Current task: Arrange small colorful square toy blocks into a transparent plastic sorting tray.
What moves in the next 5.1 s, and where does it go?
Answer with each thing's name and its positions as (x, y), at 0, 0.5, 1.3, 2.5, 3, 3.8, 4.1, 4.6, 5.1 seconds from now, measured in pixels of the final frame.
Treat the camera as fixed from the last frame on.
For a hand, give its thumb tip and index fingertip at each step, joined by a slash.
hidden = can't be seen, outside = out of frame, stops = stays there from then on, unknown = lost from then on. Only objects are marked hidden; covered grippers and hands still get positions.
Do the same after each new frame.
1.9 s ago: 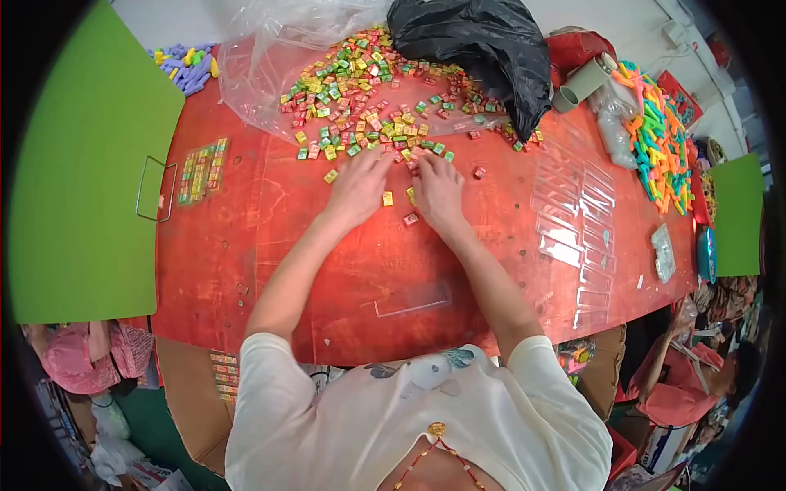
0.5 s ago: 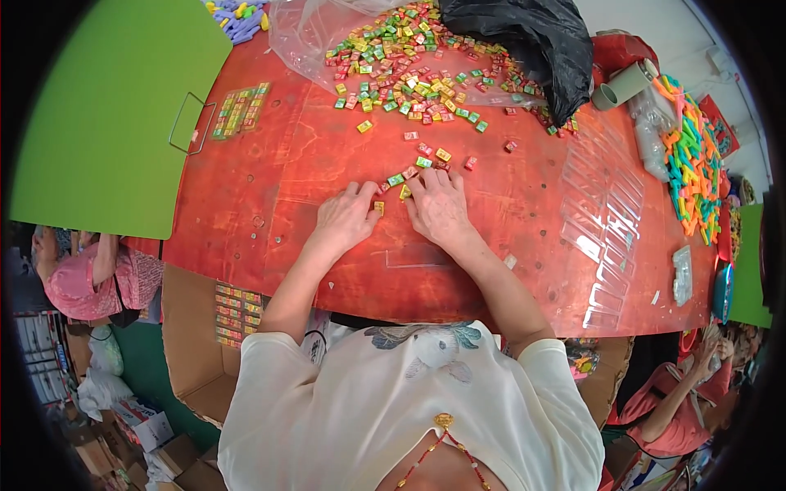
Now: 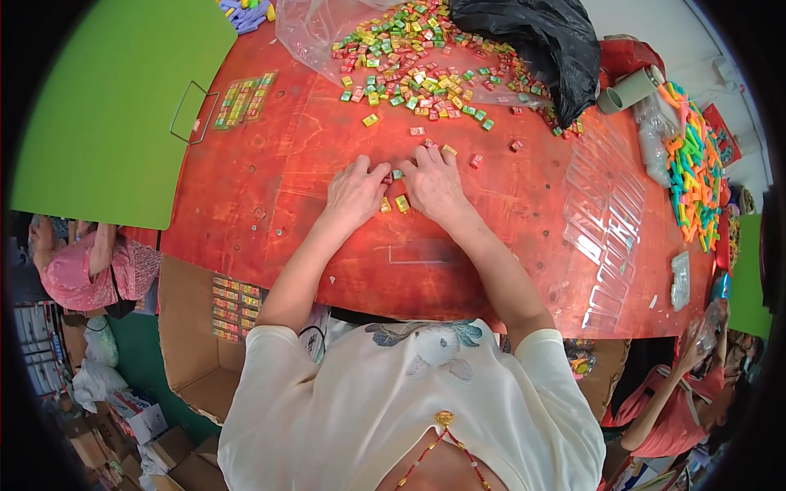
green toy block: (398, 174) (412, 198) (415, 200) hidden hidden (402, 204) stops
yellow toy block: (403, 204) (402, 203) hidden (419, 193) (418, 191) (394, 210) (395, 210) (393, 205) hidden
red toy block: (388, 179) (379, 208) hidden hidden hidden (373, 212) hidden hidden hidden
red toy block: hidden hidden (431, 190) (430, 172) (418, 186) (418, 186) (418, 186) (408, 195) (414, 200)
yellow toy block: hidden hidden hidden hidden (442, 174) (418, 190) stops
left hand: (382, 184)/(384, 164) (377, 217)/(373, 201) (408, 214)/(403, 194) (418, 205)/(409, 187) (417, 202)/(410, 186) (380, 233)/(370, 196) (393, 229)/(384, 195) (394, 218)/(387, 195) (400, 214)/(397, 196)
right hand: (409, 176)/(409, 172) (421, 203)/(424, 192) (434, 202)/(439, 191) (433, 186)/(432, 178) (435, 201)/(434, 188) (446, 231)/(441, 213) (440, 228)/(431, 213) (430, 199)/(420, 176) (424, 205)/(414, 186)

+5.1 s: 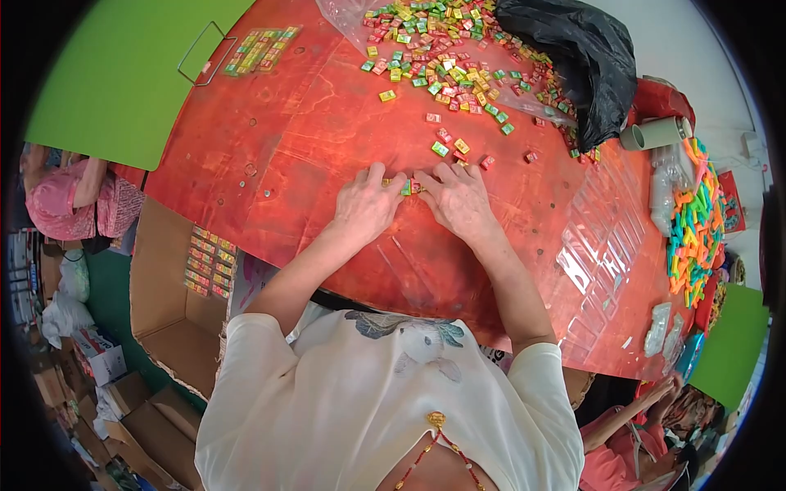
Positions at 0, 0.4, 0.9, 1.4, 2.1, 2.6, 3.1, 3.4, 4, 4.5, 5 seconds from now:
clear plastic tray: (400, 263) (393, 267) (410, 288) stops
green toy block: (407, 188) (409, 186) (411, 186) (410, 213) (412, 212) (413, 212) (420, 207) (420, 205) (417, 203) stops
yellow toy block: (387, 183) (390, 179) (393, 179) hidden hidden (397, 203) hidden hidden hidden (392, 201) hidden
red toy block: (415, 187) (418, 185) (421, 185) (420, 211) (424, 216) hidden hidden hidden hidden (423, 204) (423, 202)
yellow toy block: (425, 183) (429, 185) (431, 189) (429, 214) (435, 217) hidden hidden hidden (442, 211) (437, 208) (433, 206)
left hand: (397, 198)/(398, 179) (399, 196)/(404, 177) (402, 196)/(407, 175) (396, 220)/(403, 203) (399, 222)/(409, 187) (394, 224)/(396, 185) (403, 214)/(409, 191) (399, 218)/(403, 193) (426, 221)/(431, 194) (383, 224)/(387, 183) (394, 219)/(390, 188)
right hand: (424, 194)/(418, 172) (403, 282)/(396, 250) (435, 200)/(434, 176) (434, 221)/(433, 203) (438, 230)/(442, 202) (413, 224)/(422, 189) (428, 220)/(431, 199) (422, 219)/(425, 193) (444, 227)/(451, 202) (426, 217)/(428, 188) (452, 202)/(453, 184)

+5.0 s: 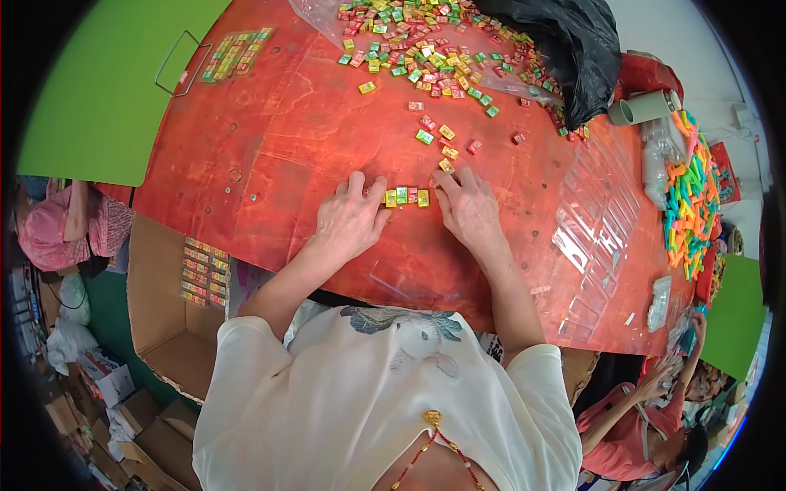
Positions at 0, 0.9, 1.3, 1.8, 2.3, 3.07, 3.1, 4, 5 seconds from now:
clear plastic tray: (405, 284) (405, 284) (391, 241) (399, 242) (399, 242) (405, 275) (404, 275) (396, 275) (397, 264)
green toy block: (402, 195) (402, 195) (402, 195) (400, 195) (396, 251) (396, 250) (396, 250) (396, 250) (410, 235)
yellow toy block: (391, 198) (388, 196) (390, 196) (388, 213) (386, 239) stops
yellow toy block: hidden hidden (379, 195) (383, 203) (386, 212) stops
red toy block: (413, 195) (413, 195) (413, 195) (410, 195) (414, 245) (416, 272) (417, 272) hidden hidden
left hand: (384, 213)/(377, 182) (382, 212)/(386, 179) (366, 219)/(371, 181) (387, 207)/(392, 184) (387, 254)/(398, 232) (384, 279)/(392, 266) (384, 278)/(392, 265) (379, 266)/(385, 245) (380, 223)/(387, 200)
right hand: (441, 192)/(441, 173) (412, 259)/(417, 233) (407, 241)/(400, 226) (418, 204)/(416, 183) (422, 253)/(420, 235) (426, 279)/(421, 259) (429, 280)/(423, 259) (406, 262)/(411, 236) (409, 241)/(413, 217)

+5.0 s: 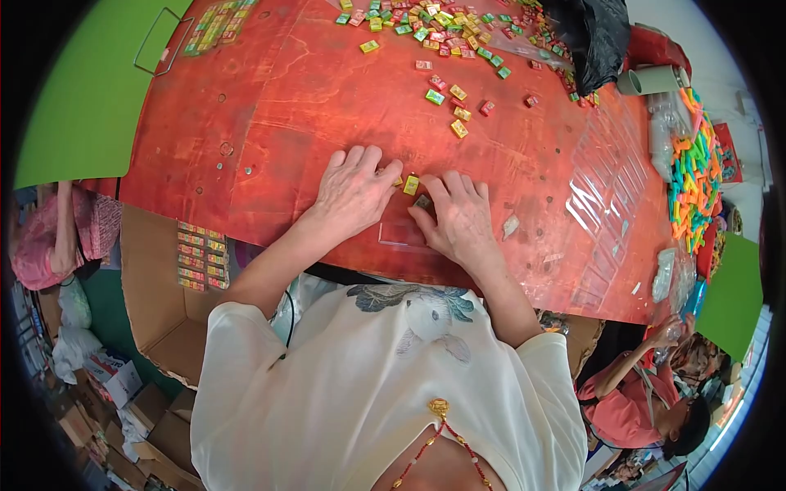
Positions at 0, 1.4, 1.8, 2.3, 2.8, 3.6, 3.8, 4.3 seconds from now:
clear plastic tray: (408, 233) (408, 240) (405, 229) (407, 231) (433, 227) (235, 12) stops
green toy block: (422, 201) (428, 235) (425, 232) (422, 229) hidden hidden hidden hidden
yellow toy block: (411, 184) (421, 251) (415, 240) (415, 259) hidden hidden hidden hidden
yellow toy block: (398, 180) hidden hidden (400, 227) hidden hidden hidden hidden
left hand: (389, 189)/(395, 165) (402, 259)/(410, 206) (407, 254)/(404, 196) (403, 247)/(396, 189) (424, 240)/(446, 215) (242, 15)/(237, 17) (276, 15)/outside (413, 107)/(431, 88)
right hand: (421, 209)/(425, 183) (435, 250)/(436, 231) (418, 239)/(420, 232) (444, 241)/(439, 222) (471, 223)/(467, 210) (468, 223)/(464, 211) (462, 214)/(460, 198) (442, 118)/(446, 97)

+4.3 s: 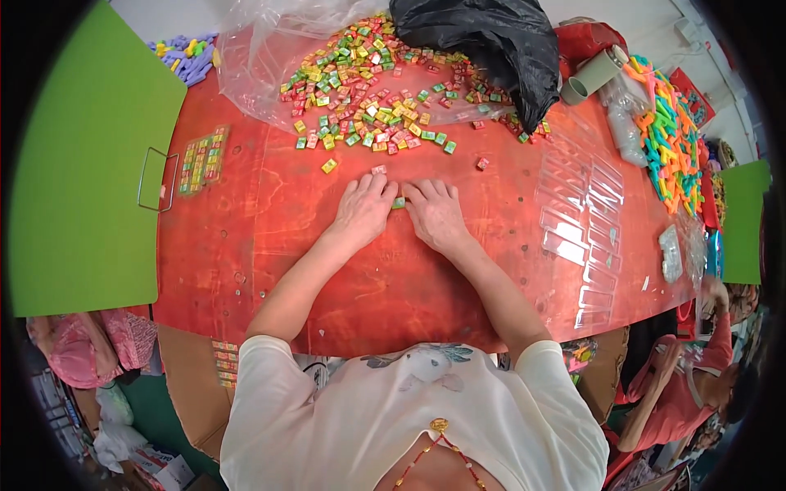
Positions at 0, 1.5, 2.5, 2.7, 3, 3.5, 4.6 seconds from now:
green toy block: (399, 203) (389, 241) hidden hidden hidden hidden hidden
yellow toy block: hidden (390, 220) (415, 227) (415, 227) (413, 229) (414, 227) (425, 214)
left hand: (383, 203)/(393, 182) (384, 251)/(383, 232) (399, 248)/(394, 234) (398, 250)/(394, 236) (394, 259)/(393, 239) (403, 250)/(399, 230) (398, 248)/(393, 229)
right hand: (410, 206)/(408, 186) (408, 252)/(401, 230) (432, 246)/(434, 230) (430, 248)/(432, 233) (412, 254)/(409, 239) (446, 226)/(447, 206) (415, 232)/(425, 224)

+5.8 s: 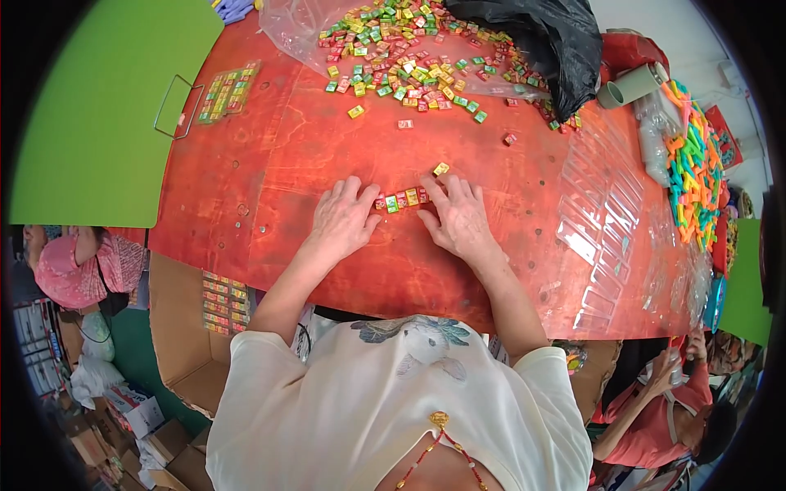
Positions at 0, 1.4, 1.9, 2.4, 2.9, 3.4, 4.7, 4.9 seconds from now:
green toy block: (392, 204) hidden hidden hidden hidden (419, 173) stops
row of colorful toy blocks: (405, 199) (412, 199) (413, 197) (437, 195) (457, 183) (439, 178) stops
bunch of clear plastic trays: hidden (583, 215) (576, 216) (526, 249) (445, 256) (431, 257) stops
left hand: (374, 219)/(374, 188) (390, 223)/(389, 189) (394, 222)/(388, 186) (433, 230)/(454, 198) (453, 192)/(475, 171) (406, 172)/(421, 138) (407, 185)/(416, 164) (405, 181)/(409, 170)
right hand: (428, 213)/(427, 179) (452, 216)/(454, 191) (552, 210)/(575, 190) (494, 267)/(512, 232) (413, 283)/(419, 242) (467, 203)/(468, 182) (456, 191)/(453, 169) (453, 187)/(452, 169)

